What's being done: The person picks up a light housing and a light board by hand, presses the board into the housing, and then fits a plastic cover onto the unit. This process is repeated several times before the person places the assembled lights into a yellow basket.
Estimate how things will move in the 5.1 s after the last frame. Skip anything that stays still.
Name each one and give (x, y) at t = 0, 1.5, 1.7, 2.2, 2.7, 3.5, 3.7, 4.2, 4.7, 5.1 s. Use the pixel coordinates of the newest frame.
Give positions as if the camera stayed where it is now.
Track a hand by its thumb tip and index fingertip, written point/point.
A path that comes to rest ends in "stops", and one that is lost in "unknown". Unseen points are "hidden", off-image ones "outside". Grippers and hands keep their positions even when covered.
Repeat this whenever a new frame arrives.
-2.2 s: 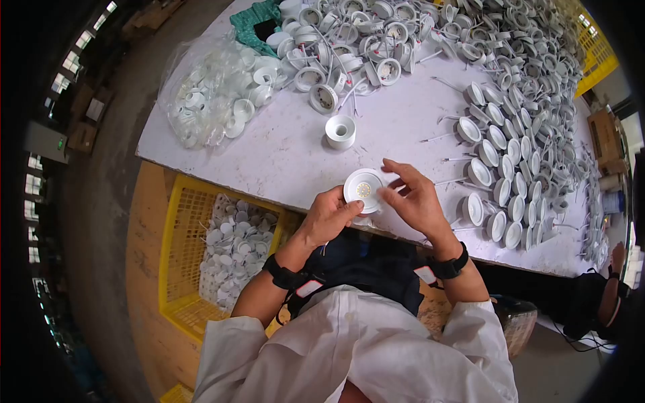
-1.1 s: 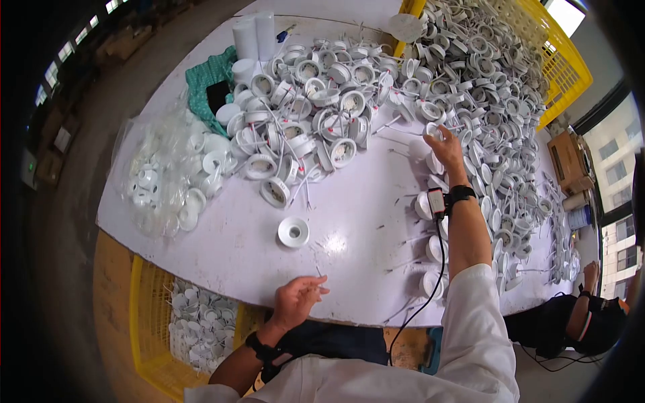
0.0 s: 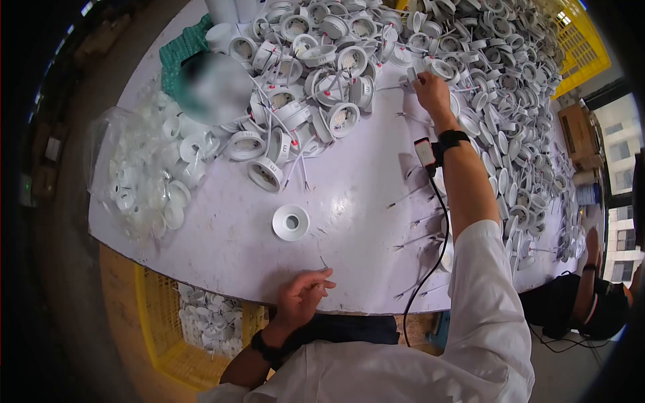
white round light housing with wire: (413, 78) (344, 301) (341, 299) (314, 288) (272, 287) (289, 301) (294, 300) (309, 301) (331, 299) (392, 231)
white conical plastic cover: (291, 222) (291, 222) (291, 222) (291, 222) (289, 224) (290, 299) (295, 294) (310, 296) (331, 296) (391, 228)
left hand: (319, 286)/(325, 277) (340, 320)/(341, 296) (337, 315)/(335, 291) (313, 303)/(311, 284) (274, 299)/(276, 286) (288, 306)/(293, 289) (291, 307)/(295, 294) (302, 304)/(302, 292) (331, 296)/(329, 297) (337, 275)/(340, 267)
right hand: (414, 83)/(418, 76) (375, 293)/(367, 274) (354, 295)/(350, 276) (352, 277)/(352, 256) (293, 246)/(295, 204) (305, 315)/(285, 281) (310, 319)/(296, 280) (318, 294)/(313, 279) (339, 317)/(330, 288) (385, 244)/(384, 205)

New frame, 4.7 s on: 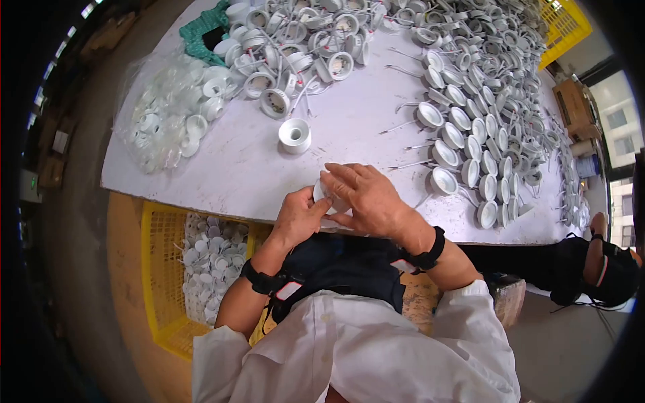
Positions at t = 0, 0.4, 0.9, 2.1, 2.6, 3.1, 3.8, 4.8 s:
white round light housing with wire: (329, 193) (379, 124) (415, 85) stops
white round light housing with wire: hidden hidden hidden (356, 44) (360, 44) (390, 51) (351, 182) (282, 197)
white conical plastic cover: (329, 193) (379, 124) (415, 85) stops
left hand: (329, 199)/(328, 205) (335, 176)/(338, 178) (320, 187)/(326, 182) (320, 189)/(325, 184) (321, 189)/(326, 184) (320, 191)/(327, 184) (345, 198)/(337, 161) (281, 211)/(286, 198)
right hand: (336, 215)/(327, 174) (375, 140)/(372, 108) (410, 91)/(416, 75) (351, 47)/(367, 46) (372, 53)/(380, 52) (396, 54)/(399, 59) (360, 179)/(347, 158) (299, 145)/(303, 112)

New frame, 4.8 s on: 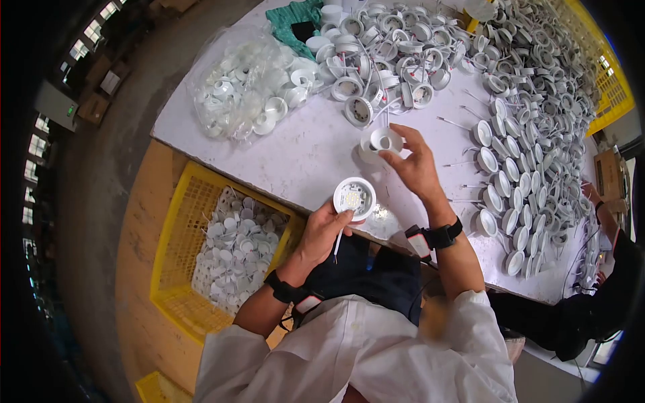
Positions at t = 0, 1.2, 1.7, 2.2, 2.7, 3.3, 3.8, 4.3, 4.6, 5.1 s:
white round light housing with wire: (355, 198) (382, 210) (394, 209) (470, 118) (481, 109) stops
white round light housing with wire: (439, 79) (439, 79) (439, 79) (439, 79) (439, 79) (441, 78) (474, 93) (400, 196) (396, 194) (354, 196)
white conical plastic cover: (386, 142) (381, 210) (394, 209) (470, 118) (481, 109) stops
left hand: (349, 211)/(355, 201) (376, 211)/(377, 206) (388, 220)/(391, 212) (381, 190)/(382, 184) (376, 201)/(380, 193) (375, 200)/(379, 192) (408, 184)/(403, 155) (390, 216)/(394, 203) (390, 216)/(391, 199) (348, 208)/(354, 205)
right hand: (381, 156)/(391, 128) (390, 205)/(389, 194) (397, 231)/(399, 187) (462, 124)/(471, 106) (475, 109)/(486, 103) (443, 76)/(439, 84) (485, 115)/(488, 108) (429, 193)/(426, 170) (400, 193)/(397, 181) (382, 161)/(398, 131)

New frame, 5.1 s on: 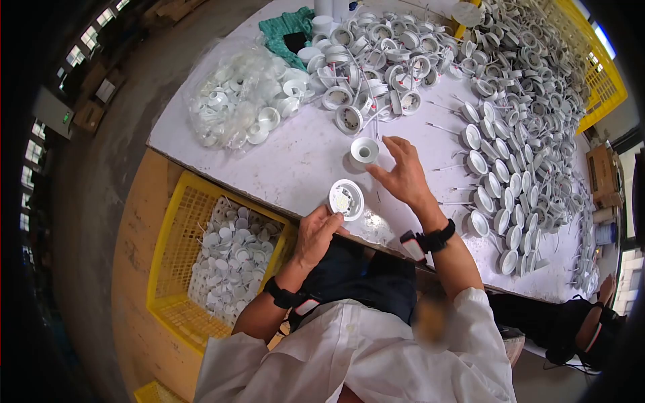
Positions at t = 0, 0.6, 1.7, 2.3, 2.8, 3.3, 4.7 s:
white round light housing with wire: (346, 200) (350, 194) (376, 204) (427, 152) (456, 114) hidden (459, 118)
white round light housing with wire: (410, 103) (410, 103) (410, 103) (410, 103) (410, 103) (410, 103) (375, 219)
white conical plastic cover: (364, 151) (381, 153) (375, 204) (426, 152) (456, 115) hidden (459, 118)
left hand: (339, 212)/(346, 209) (341, 210)/(348, 196) (369, 210)/(373, 204) (384, 195)/(381, 186) (377, 206)/(379, 199) (377, 205)/(381, 201) (393, 245)/(383, 221)
right hand: (372, 167)/(386, 137) (378, 169)/(388, 138) (384, 206)/(384, 187) (427, 167)/(423, 137) (452, 119)/(455, 102) (429, 101)/(431, 92) (383, 202)/(381, 194)

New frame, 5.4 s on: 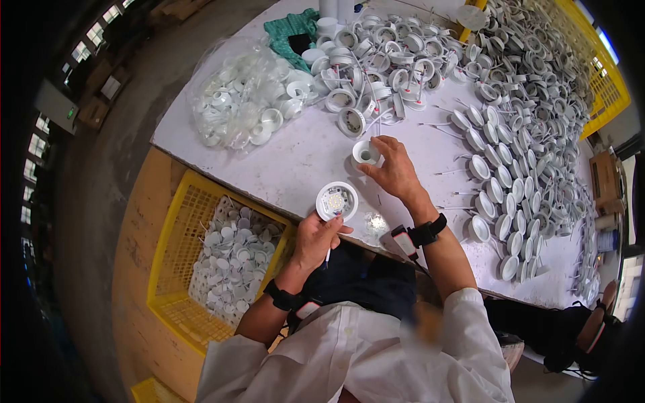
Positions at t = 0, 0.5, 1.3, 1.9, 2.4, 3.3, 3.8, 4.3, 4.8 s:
white round light housing with wire: (337, 203) (349, 202) (384, 214) (384, 219) (387, 218) (461, 144) stops
white round light housing with wire: (399, 106) (399, 106) (399, 106) (399, 106) (399, 106) (399, 106) (399, 106) (417, 99) (409, 178)
white conical plastic cover: (366, 153) (374, 149) (385, 214) (384, 219) (387, 218) (461, 144) stops
left hand: (339, 218)/(342, 211) (351, 216)/(354, 208) (384, 227)/(384, 217) (377, 225)/(379, 219) (383, 228)/(382, 223) (379, 212)/(382, 207) (378, 211)/(382, 207) (374, 214)/(379, 213) (416, 205)/(405, 177)
right hand: (364, 169)/(373, 139) (375, 160)/(380, 136) (386, 239)/(392, 196) (394, 216)/(393, 208) (397, 239)/(406, 194) (458, 153)/(460, 131) (438, 134)/(444, 120) (420, 111)/(422, 111) (412, 204)/(417, 196)

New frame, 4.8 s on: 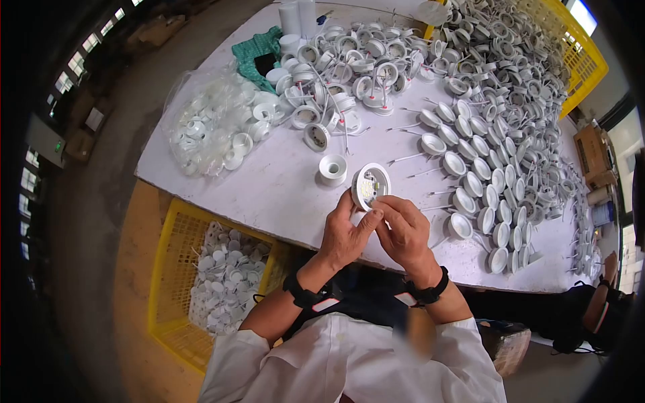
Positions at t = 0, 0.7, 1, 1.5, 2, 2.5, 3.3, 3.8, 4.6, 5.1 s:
white round light housing with wire: (433, 144) (433, 144) (433, 144) (433, 144) (433, 144) (433, 144) (433, 144) (433, 144) (429, 141) (399, 167)
white round light housing with wire: (371, 186) (345, 209) (315, 213) (319, 215) (330, 213) (340, 222) (363, 221) (442, 181) stops
white conical plastic cover: (433, 144) (433, 144) (433, 144) (433, 144) (433, 144) (433, 144) (433, 144) (433, 144) (429, 141) (399, 167)
white conical plastic cover: (333, 167) (333, 167) (333, 167) (337, 164) (331, 213) (341, 222) (363, 221) (442, 181) stops
left hand: (379, 213)/(367, 186) (342, 225)/(339, 211) (313, 226)/(315, 214) (314, 227)/(317, 214) (323, 222)/(330, 218) (335, 226)/(339, 219) (362, 225)/(362, 226) (365, 223)/(367, 219) (359, 226)/(363, 223) (383, 190)/(368, 169)
right hand: (376, 212)/(378, 204) (351, 209)/(356, 205) (334, 180)/(345, 153) (334, 175)/(341, 149) (336, 233)/(334, 196) (350, 217)/(346, 207) (367, 241)/(361, 204) (438, 190)/(446, 168) (434, 152)/(434, 148) (409, 191)/(405, 184)

